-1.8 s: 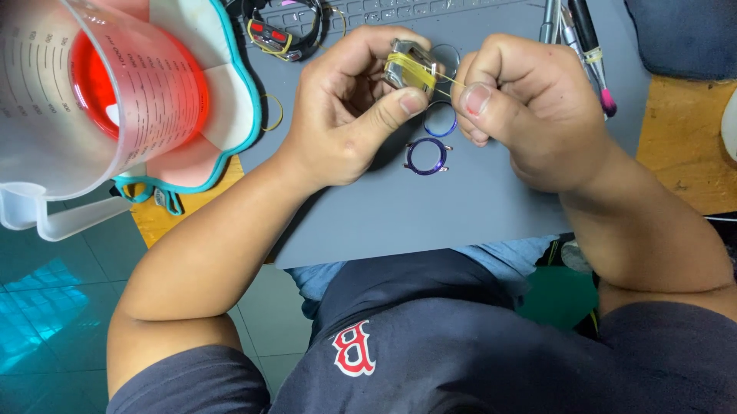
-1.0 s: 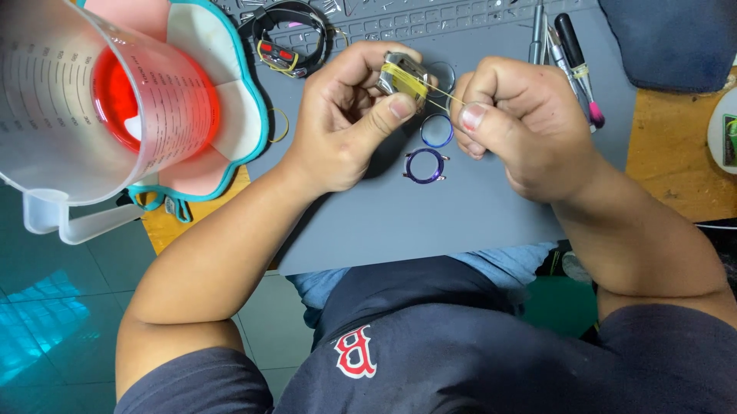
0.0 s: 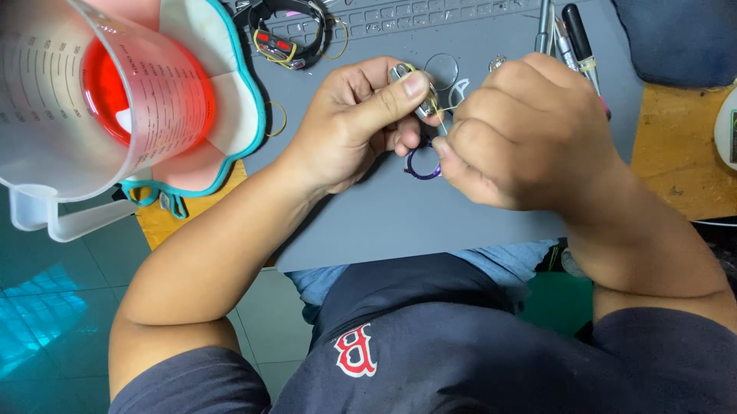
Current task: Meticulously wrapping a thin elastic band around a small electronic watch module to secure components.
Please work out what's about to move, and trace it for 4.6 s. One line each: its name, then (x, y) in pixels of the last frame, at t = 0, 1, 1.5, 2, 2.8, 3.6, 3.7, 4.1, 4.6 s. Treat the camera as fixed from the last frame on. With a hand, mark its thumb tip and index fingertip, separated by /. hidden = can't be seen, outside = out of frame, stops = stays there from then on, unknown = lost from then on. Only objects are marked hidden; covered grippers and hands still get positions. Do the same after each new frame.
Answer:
rectangular silver watch case: (415, 89) (403, 69) (417, 81) (420, 96) (427, 96) (435, 94) (435, 92) (431, 85) (434, 85)
thin yellow elastic band: (433, 106) (417, 76) (435, 79) (436, 99) (434, 96) (437, 90) (438, 89) (435, 82) (432, 84)
left hand: (418, 82)/(427, 97) (389, 48)/(397, 70) (421, 94)/(430, 60) (421, 105)/(430, 85) (422, 103)/(424, 55) (434, 132)/(436, 56) (434, 131)/(436, 52) (431, 124)/(428, 46) (437, 127)/(429, 45)
right hand: (439, 126)/(474, 139) (402, 146)/(416, 87) (420, 151)/(437, 98) (431, 156)/(448, 121) (428, 131)/(452, 88) (441, 126)/(456, 81) (437, 121)/(454, 82) (443, 107)/(448, 77) (446, 105)/(455, 87)

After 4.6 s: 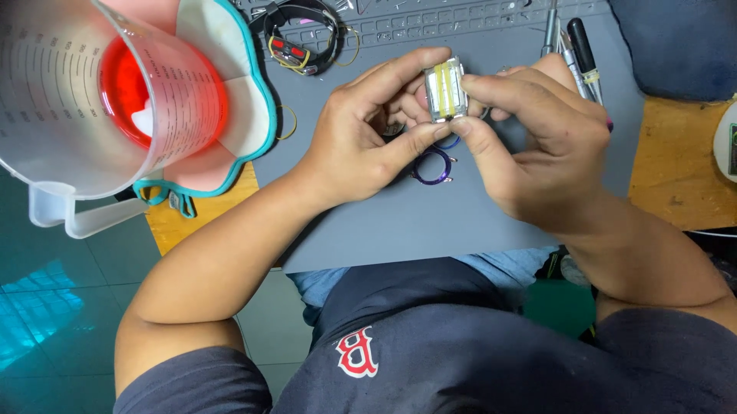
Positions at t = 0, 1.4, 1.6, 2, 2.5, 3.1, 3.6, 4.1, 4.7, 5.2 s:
rectangular silver watch case: (446, 90) (425, 52) (420, 46) (431, 55) (438, 75) (434, 96) (401, 40) (400, 42) (432, 76) (431, 69)
thin yellow elastic band: (443, 89) (424, 50) (420, 44) (432, 55) (447, 61) (451, 89) (434, 73) (450, 51) (488, 67) hidden
left hand: (447, 131)/(442, 51) (430, 93)/(410, 10) (428, 83)/(410, 4) (431, 90)/(421, 10) (424, 97)/(445, 30) (439, 112)/(461, 65) (411, 57)/(398, 23) (403, 53)/(396, 19) (424, 95)/(429, 49) (426, 97)/(425, 56)
right hand: (457, 109)/(467, 92) (476, 102)/(496, 95) (512, 54)/(537, 5) (488, 68)/(496, 16) (460, 90)/(479, 20) (475, 81)/(472, 87) (472, 95)/(469, 108) (511, 78)/(514, 90) (530, 65)/(525, 74) (522, 11)/outside

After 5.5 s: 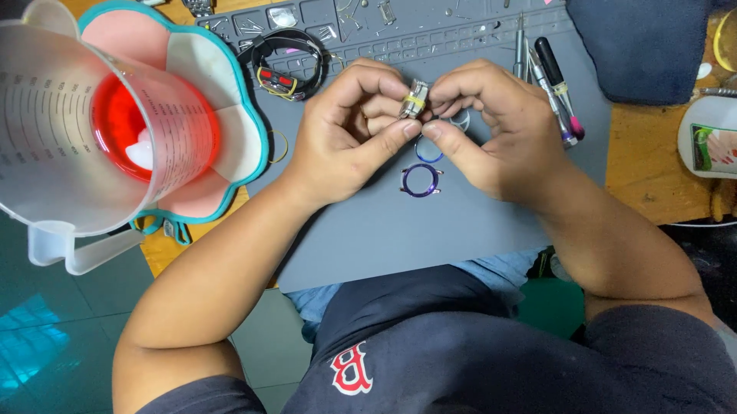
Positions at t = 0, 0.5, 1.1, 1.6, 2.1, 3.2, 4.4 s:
rectangular silver watch case: (415, 100) (433, 106) (435, 114) (433, 111) (432, 108) (423, 94) (430, 102)
left hand: (414, 131)/(404, 98) (424, 134)/(420, 104) (428, 136)/(420, 119) (429, 135)/(419, 110) (427, 130)/(418, 116) (409, 117)/(407, 64) (414, 126)/(397, 114)
right hand: (428, 122)/(435, 99) (434, 119)/(455, 106) (439, 123)/(452, 125) (441, 124)/(453, 107) (436, 124)/(451, 112) (438, 111)/(464, 98) (446, 122)/(490, 107)

